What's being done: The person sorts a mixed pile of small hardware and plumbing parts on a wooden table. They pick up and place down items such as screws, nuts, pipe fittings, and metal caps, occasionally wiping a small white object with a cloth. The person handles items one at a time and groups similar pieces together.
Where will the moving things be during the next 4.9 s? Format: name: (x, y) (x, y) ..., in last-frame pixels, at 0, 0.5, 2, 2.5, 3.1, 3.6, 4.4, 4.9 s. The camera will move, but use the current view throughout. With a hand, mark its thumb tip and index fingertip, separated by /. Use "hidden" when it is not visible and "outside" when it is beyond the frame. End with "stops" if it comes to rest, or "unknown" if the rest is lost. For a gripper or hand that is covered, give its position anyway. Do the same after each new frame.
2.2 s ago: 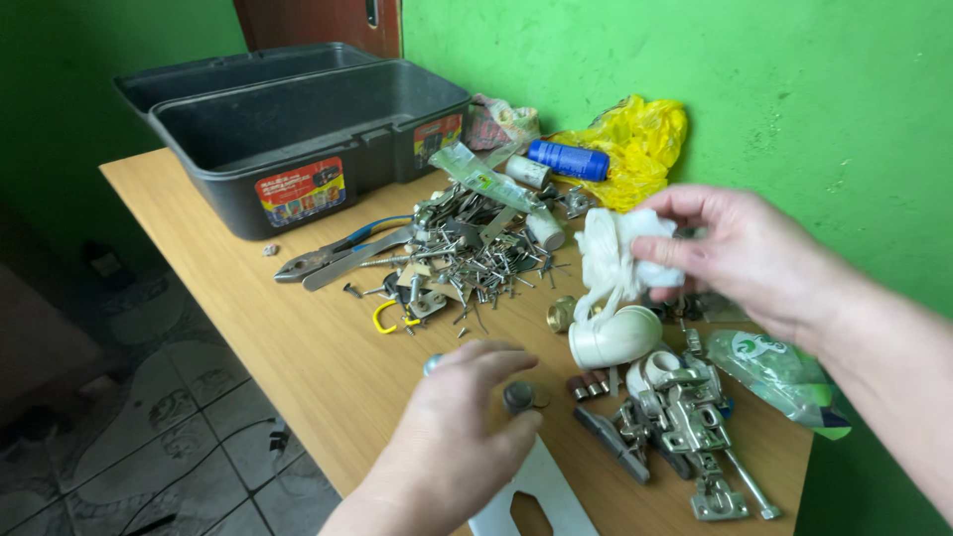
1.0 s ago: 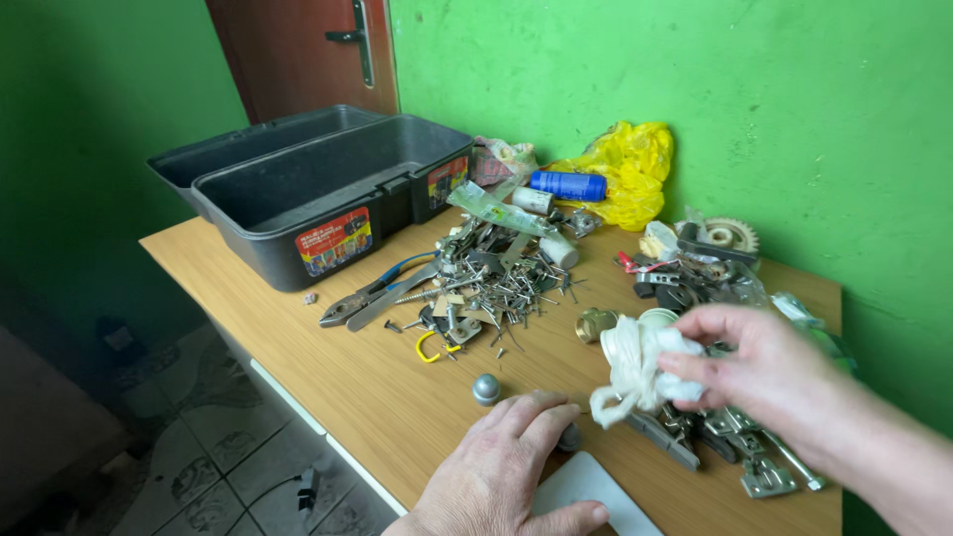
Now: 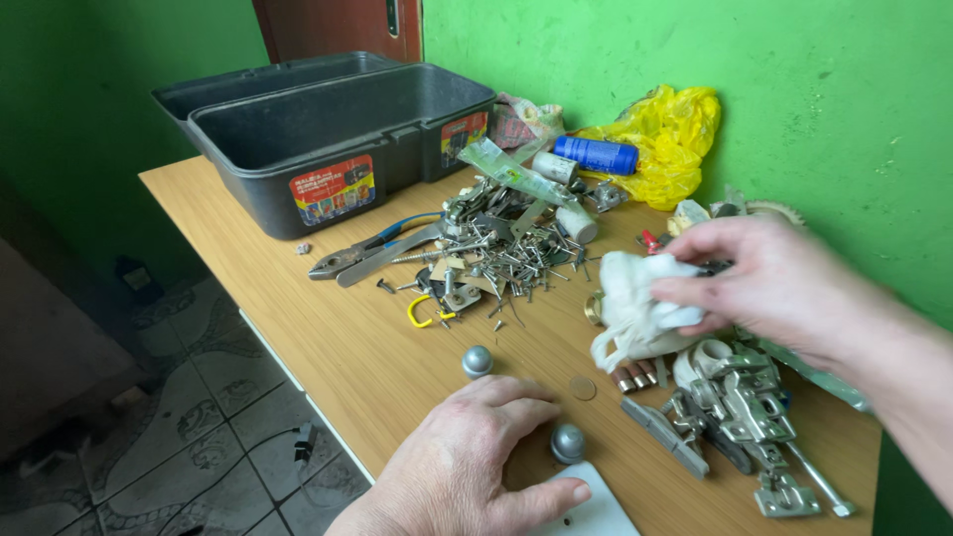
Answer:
knotted white plastic bag: (643, 305) (614, 385) (631, 418) stops
domed metal cap: (476, 362) (476, 362) (540, 415) stops
small beige strip: hidden hidden (442, 268) (454, 265) (468, 218) (464, 177) (639, 218) hidden
left hand: (577, 498)/(556, 416) (576, 504)/(551, 427) (530, 451)/(542, 426) (364, 306)/(309, 264) (339, 250)/(290, 240) (351, 243)/(293, 233) (346, 240)/(303, 237) (353, 244)/(310, 239)
right hand: (651, 291)/(651, 279) (612, 372)/(620, 353) (528, 357)/(505, 343) (466, 266)/(483, 264) (483, 222)/(488, 223) (487, 185)/(488, 172) (648, 229)/(661, 215) (600, 190)/(615, 169)

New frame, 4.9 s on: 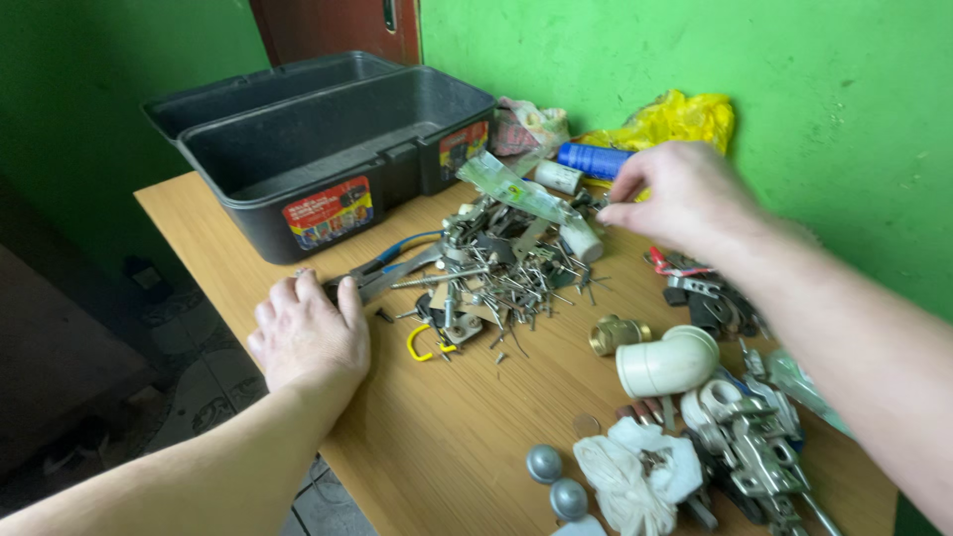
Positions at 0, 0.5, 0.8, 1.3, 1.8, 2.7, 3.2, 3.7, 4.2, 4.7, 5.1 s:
long clear packet with green label: (514, 189) (530, 158) (720, 218) (742, 256) stops
metal cabinet hinge: (609, 214) (609, 214) (609, 214) (609, 214) (609, 214) (609, 214) (648, 232) (618, 166) (671, 129) (709, 232) (753, 388)
knife with steel blade: (530, 159) (530, 159) (530, 159) (530, 159) (502, 165) (540, 157) stops
left hand: (351, 282)/(307, 273) (349, 279)/(302, 266) (351, 272)/(302, 251) (513, 377)/(521, 328) (518, 373)/(519, 335) stops
right hand: (607, 223)/(623, 200) (596, 198)/(590, 188) (770, 274)/(757, 258) (599, 196)/(590, 177) (544, 158)/(519, 156) (638, 184)/(634, 170) (654, 239)/(651, 217) (633, 189)/(627, 156) (723, 151)/(655, 97) (712, 248)/(666, 205) (811, 417)/(704, 358)

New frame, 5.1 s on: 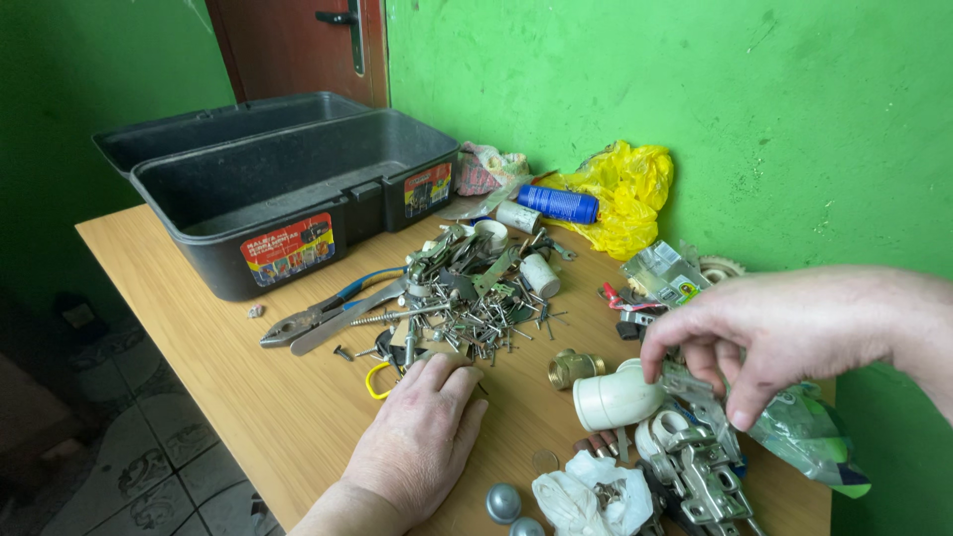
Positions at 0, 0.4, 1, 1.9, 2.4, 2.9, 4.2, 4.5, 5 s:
white capacitor with wires: (539, 275) (539, 275) (536, 276) (540, 200) (543, 220) (553, 252) (608, 208) (600, 218) (599, 220)
right hand: (742, 436)/(648, 385) (728, 423)/(646, 403) (525, 287)/(558, 271) (565, 203)/(525, 184) (550, 171)/(516, 225) (533, 228)/(541, 230) (571, 255)/(598, 186) (568, 271)/(600, 179) (563, 266)/(591, 194)

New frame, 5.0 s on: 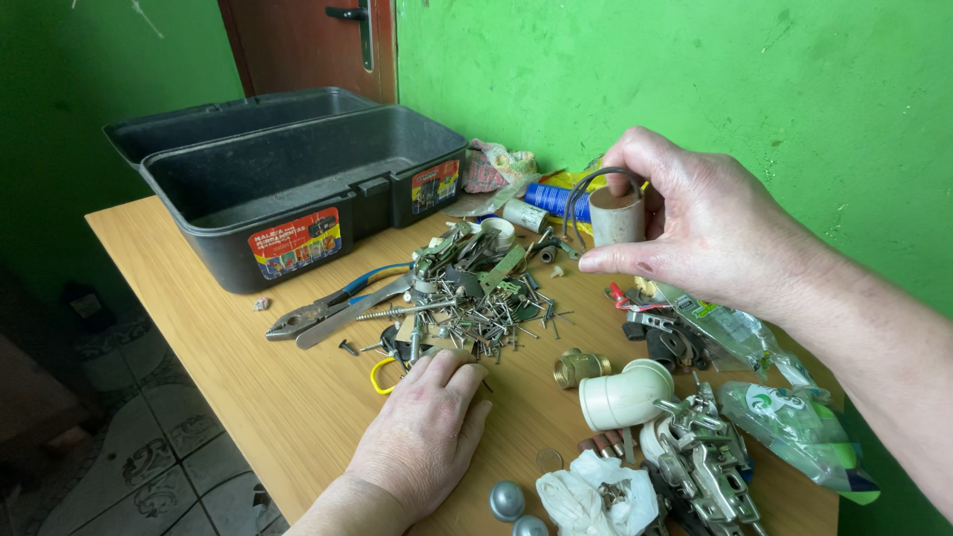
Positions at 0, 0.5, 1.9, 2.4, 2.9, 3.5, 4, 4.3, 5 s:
white capacitor with wires: (616, 217) (647, 207) (619, 270) stops
bent black rod: hidden hidden hidden hidden (477, 249) (495, 180) (539, 174) (601, 197) (710, 268)
left hand: (482, 410)/(478, 374) (479, 409)/(476, 377) (484, 409)/(485, 374) (484, 409)/(481, 380) (486, 410)/(481, 381) (490, 408)/(486, 374) (484, 407)/(485, 373) (506, 412)/(507, 377) (756, 415)/(720, 379)
right hand: (578, 264)/(609, 191) (637, 259)/(662, 160) (630, 240)/(596, 230) (552, 241)/(539, 236) (530, 249)/(526, 242) (552, 157)/(556, 151) (570, 204)/(557, 208) (639, 228)/(628, 240) (728, 302)/(730, 288)

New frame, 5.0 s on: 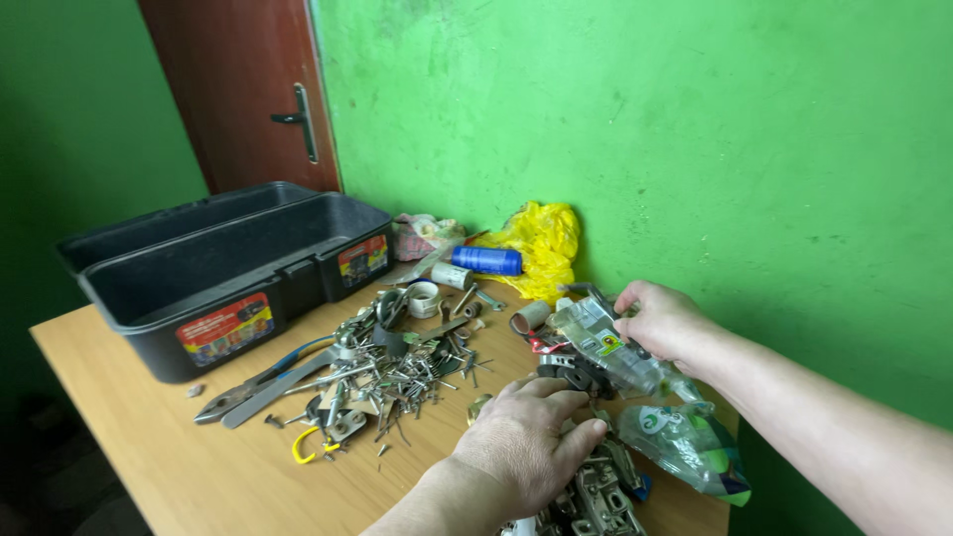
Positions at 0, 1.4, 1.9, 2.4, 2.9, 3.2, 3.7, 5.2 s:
flat rusty metal plate: (444, 328) (444, 328) (444, 328) (444, 328) (441, 323) (446, 324) (453, 260) hidden
small brown pipe fitting: (471, 310) (471, 310) (471, 310) (471, 310) hidden hidden hidden (435, 265)
left hand: (600, 427)/(585, 400) (585, 492)/(563, 418) (571, 517)/(555, 421) (410, 468)/(433, 422) (404, 459)/(412, 441) (404, 451)/(408, 442) (414, 450)/(412, 441) (412, 452)/(407, 444)
right hand: (616, 327)/(619, 314) (643, 462)/(617, 406) (648, 476)/(626, 439) (595, 384)/(603, 364) (440, 320)/(427, 312) (435, 336)/(422, 321) (438, 249)/(409, 253) (444, 279)/(433, 254)

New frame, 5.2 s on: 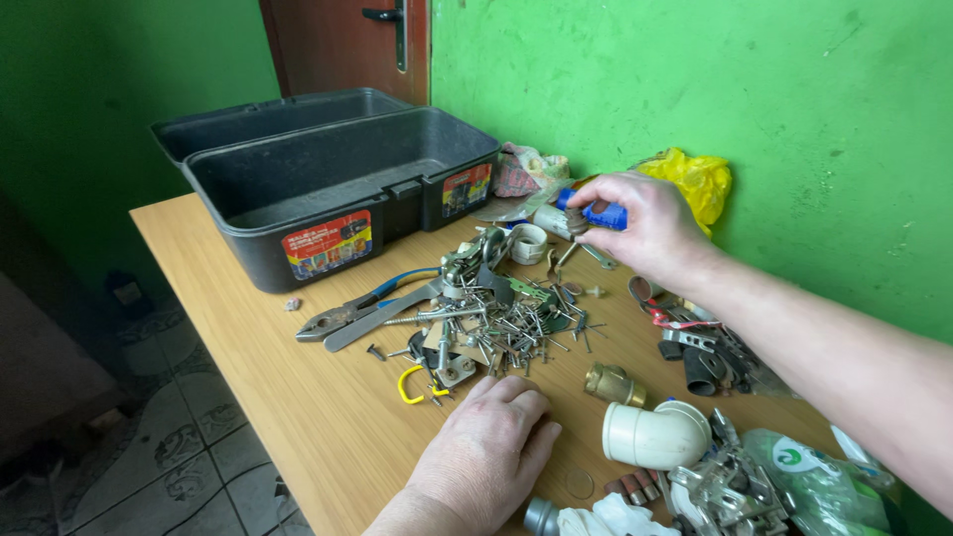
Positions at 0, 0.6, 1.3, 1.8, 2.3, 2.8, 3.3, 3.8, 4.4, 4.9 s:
small brown pipe fitting: (578, 220) (631, 201) (621, 224) (652, 203) (656, 185) (677, 184) (660, 216) (663, 238) (691, 255) (668, 284)
left hand: (552, 431)/(540, 419) (553, 430)/(543, 419) (600, 239)/(603, 219) (615, 210)/(626, 196) (614, 204)/(636, 189) (616, 219)/(638, 205) (590, 237)/(606, 230) (617, 269)/(637, 263) (571, 404)/(562, 377) (542, 431)/(534, 410)
right hand: (586, 239)/(578, 207) (641, 220)/(617, 185) (644, 234)/(624, 154) (665, 227)/(661, 136) (700, 173)/(677, 153) (716, 163)/(699, 174) (689, 198)/(684, 184) (655, 259)/(662, 183) (697, 261)/(684, 233) (678, 294)/(666, 269)

